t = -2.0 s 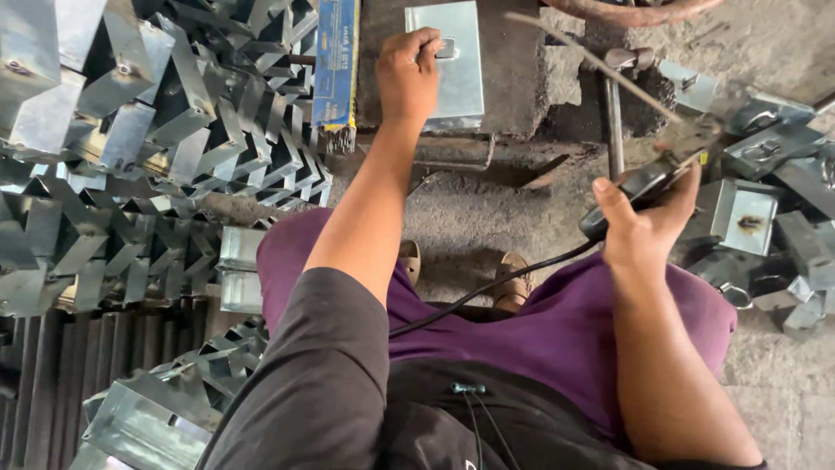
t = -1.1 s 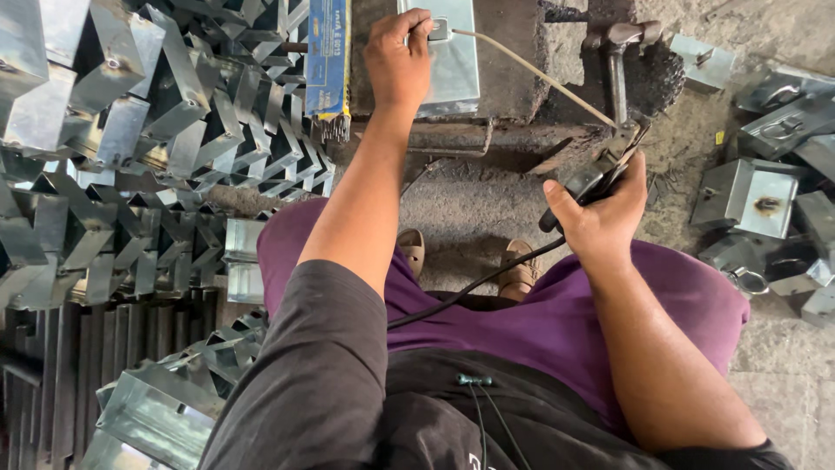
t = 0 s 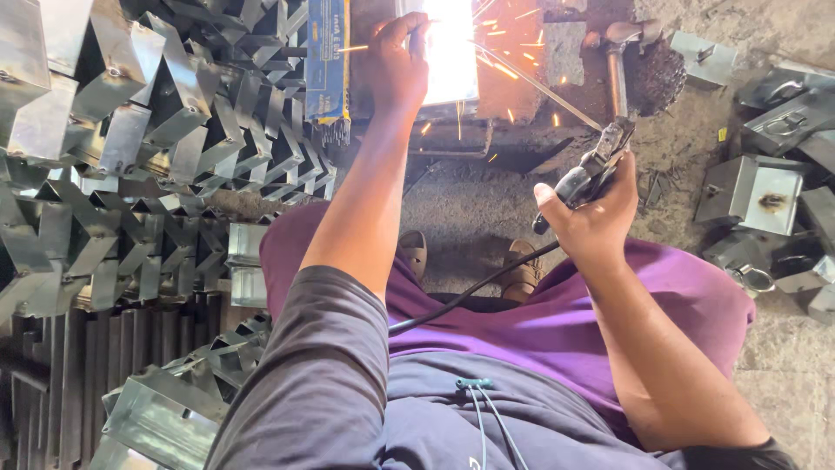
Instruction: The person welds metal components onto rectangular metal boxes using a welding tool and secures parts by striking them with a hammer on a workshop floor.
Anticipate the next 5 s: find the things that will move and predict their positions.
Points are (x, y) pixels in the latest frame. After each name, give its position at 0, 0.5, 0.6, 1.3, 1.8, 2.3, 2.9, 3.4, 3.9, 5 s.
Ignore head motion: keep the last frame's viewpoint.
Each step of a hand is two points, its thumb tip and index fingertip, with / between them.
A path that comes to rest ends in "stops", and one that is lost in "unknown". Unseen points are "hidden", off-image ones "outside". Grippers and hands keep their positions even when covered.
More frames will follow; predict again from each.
welding electrode holder with rod: (587, 175) (585, 173) (585, 174) (590, 175) (583, 172) (600, 170) (617, 199) (657, 194) (664, 205) (608, 178)
rectangular metal box with ring latch: (444, 47) (444, 47) (444, 47) (444, 47) (444, 47) (444, 47) (444, 47) (458, 73) (474, 52) (446, 66)
left hand: (422, 27)/(420, 18) (424, 26)/(421, 19) (423, 25)/(422, 19) (426, 25)/(418, 19) (418, 25)/(412, 15) (402, 19)/(394, 6) (495, 105)/(414, 72) (400, 132)/(473, 129) (433, 97)/(427, 73) (383, 127)/(380, 43)
right hand: (544, 185)/(589, 167) (540, 185)/(585, 156) (541, 186)/(584, 155) (543, 180)/(589, 156) (539, 182)/(582, 160) (554, 169)/(604, 155) (586, 175)/(633, 151) (644, 172)/(684, 164) (659, 178)/(698, 160) (568, 189)/(604, 165)

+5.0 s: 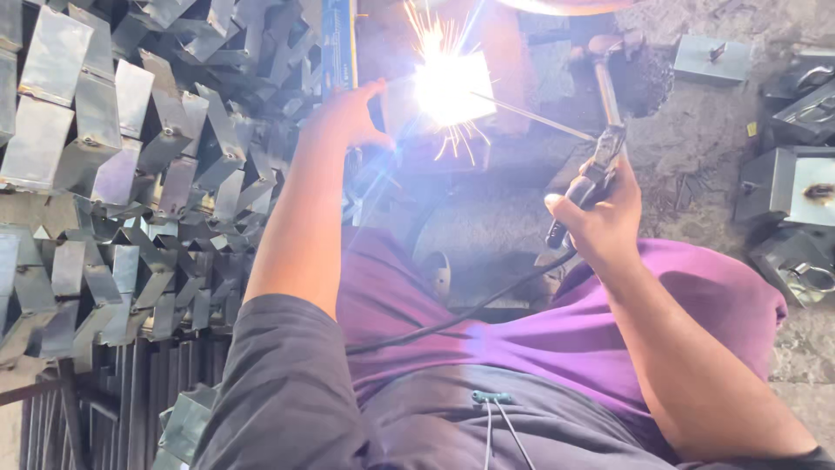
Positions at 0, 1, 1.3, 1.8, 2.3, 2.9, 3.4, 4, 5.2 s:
welding electrode holder with rod: (590, 183) (587, 184) (585, 186) (606, 175) (478, 246) (446, 239) (442, 245) (434, 237) (447, 246)
left hand: (385, 154)/(379, 80) (386, 152)/(378, 79) (386, 153)/(378, 79) (458, 183)/(424, 125) (524, 249)/(511, 226) (532, 238)/(521, 212) (535, 234)/(525, 205) (537, 231)/(529, 197) (530, 257)/(528, 218)
right hand: (552, 196)/(585, 171) (554, 195)/(584, 171) (555, 197)/(582, 174) (582, 171)/(612, 151) (439, 278)/(444, 236) (409, 271)/(401, 230) (407, 274)/(400, 235) (400, 269)/(389, 233) (409, 279)/(406, 238)

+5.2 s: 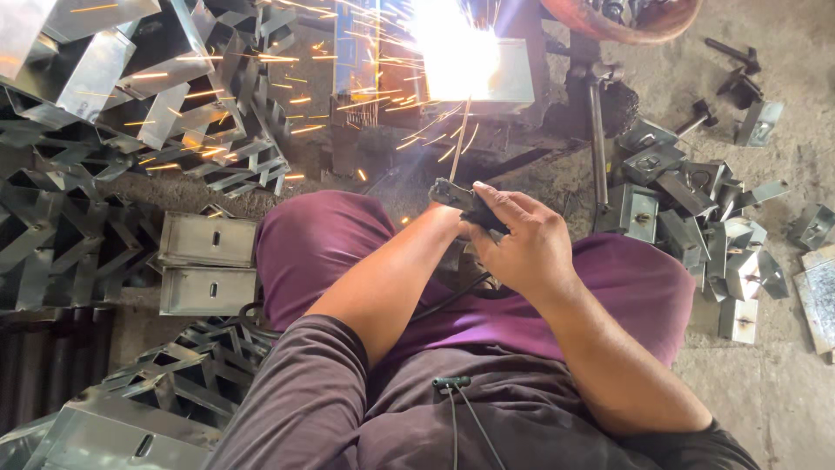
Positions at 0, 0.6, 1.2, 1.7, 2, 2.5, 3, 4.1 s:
welding electrode holder with rod: (470, 206) (661, 172) (663, 297) (692, 308) stops
rectangular metal box with ring latch: (478, 72) (478, 72) (448, 58) (449, 115) (696, 172) (654, 215) stops
rectangular slotted metal box: hidden hidden hidden hidden hidden hidden (200, 283) (370, 159)
left hand: (493, 233)/(485, 201) (494, 228)/(489, 187) (413, 104)/(434, 4) (523, 136)/(568, 81) (704, 195)/(747, 133) (325, 109)/(306, 93) (213, 268)/(208, 272) (330, 166)/(335, 135)
right hand: (462, 228)/(476, 184) (671, 159)/(670, 142) (635, 291)/(623, 298) (632, 289)/(622, 299) (633, 291)/(627, 296) (670, 234)/(664, 234) (536, 164)/(540, 161) (529, 178)/(527, 169)

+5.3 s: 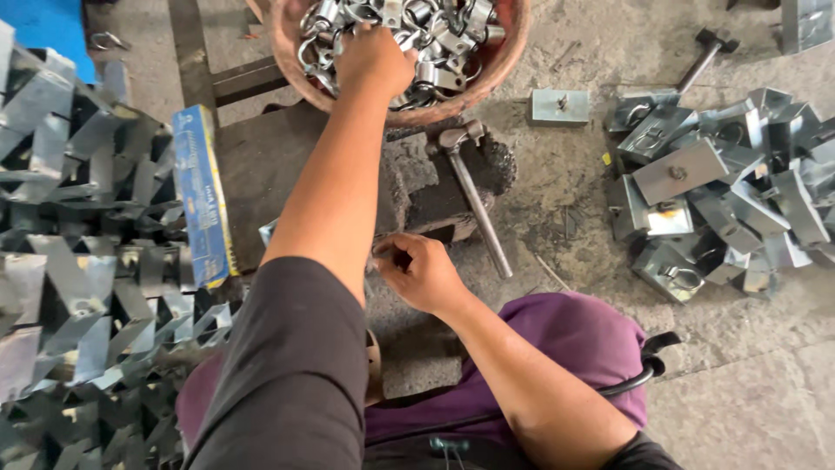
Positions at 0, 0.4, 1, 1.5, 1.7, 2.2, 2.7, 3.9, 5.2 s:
rectangular slotted metal box: (270, 234) (270, 234) (270, 234) (270, 234) (270, 234) (270, 234) (270, 234) (270, 234) (268, 251)
steel ring latch: hidden (390, 11) (379, 235) (320, 270) (314, 263) (285, 248) (286, 247) (295, 244) (294, 247)
metal-handled hammer: (471, 187) (471, 187) (471, 187) (471, 187) (471, 187) (440, 164) (360, 209) (307, 319) (304, 296)
left hand: (415, 63)/(386, 44) (405, 66)/(394, 44) (395, 252)/(379, 224) (281, 244)/(309, 248) (293, 232)/(305, 234) (280, 214)/(276, 213) (284, 220)/(277, 216) (295, 221)/(291, 215) (250, 237)/(240, 246)
right hand: (380, 264)/(380, 253) (381, 255)/(384, 248) (421, 223)/(397, 227) (368, 283)/(373, 224) (387, 262)/(389, 211) (466, 212)/(472, 182) (415, 261)/(423, 253) (374, 327)/(386, 319) (349, 300)/(357, 263)

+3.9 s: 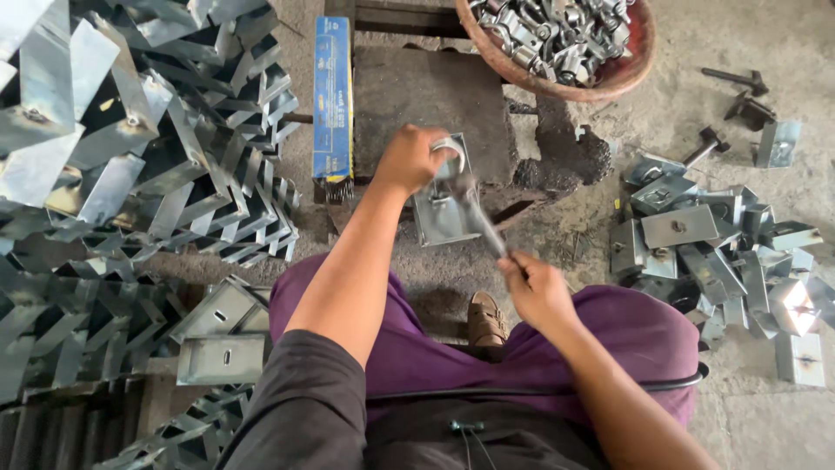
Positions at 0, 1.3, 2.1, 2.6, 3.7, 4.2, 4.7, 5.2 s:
welding electrode holder with rod: (702, 366) (702, 366) (702, 366) hidden hidden (575, 232) (542, 238) (538, 238)
rectangular slotted metal box: (445, 191) (447, 156) (427, 140) (433, 134) stops
steel ring latch: (446, 167) (481, 160) (431, 135) (436, 127) stops
metal-handled hammer: (481, 222) (542, 182) (563, 171) (575, 183) stops
left hand: (453, 149)/(448, 143) (435, 139)/(433, 140) (427, 214)/(420, 198) (428, 128)/(423, 123) (424, 115)/(418, 109) (418, 118)/(413, 110) stops
right hand: (509, 260)/(509, 261) (527, 219)/(540, 193) (562, 204)/(570, 186) (619, 193)/(633, 178) unknown

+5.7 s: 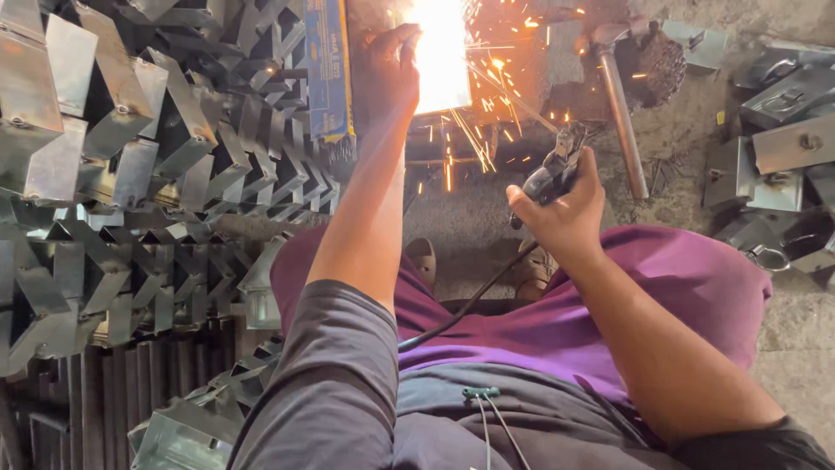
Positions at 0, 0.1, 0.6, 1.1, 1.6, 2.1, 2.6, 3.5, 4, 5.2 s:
welding electrode holder with rod: (551, 175) (550, 174) (551, 171) (570, 170) (612, 177) (631, 194) (674, 185) (637, 171) (635, 165) (613, 173)
rectangular slotted metal box: (433, 52) (433, 52) (433, 52) (433, 52) (433, 52) (413, 52) (424, 56) (437, 85) (438, 64) (434, 76)
steel ring latch: (429, 46) (429, 46) (429, 46) (429, 46) (429, 46) (385, 42) (413, 40) (437, 81) hidden hidden
left hand: (414, 36)/(412, 29) (415, 36)/(413, 29) (404, 48)/(405, 31) (414, 32)/(409, 27) (418, 89)/(365, 74) (422, 102)/(382, 89) (377, 128)/(440, 121) (386, 143)/(368, 63) (384, 132)/(369, 50) (383, 139)/(365, 57)
right hand: (513, 188)/(551, 170) (514, 186)/(551, 169) (514, 187)/(550, 169) (522, 175)/(567, 147) (557, 158)/(598, 136) (582, 154)/(622, 129) (627, 148)/(662, 119) (566, 169)/(594, 138) (568, 167)/(594, 137) (562, 169)/(585, 140)

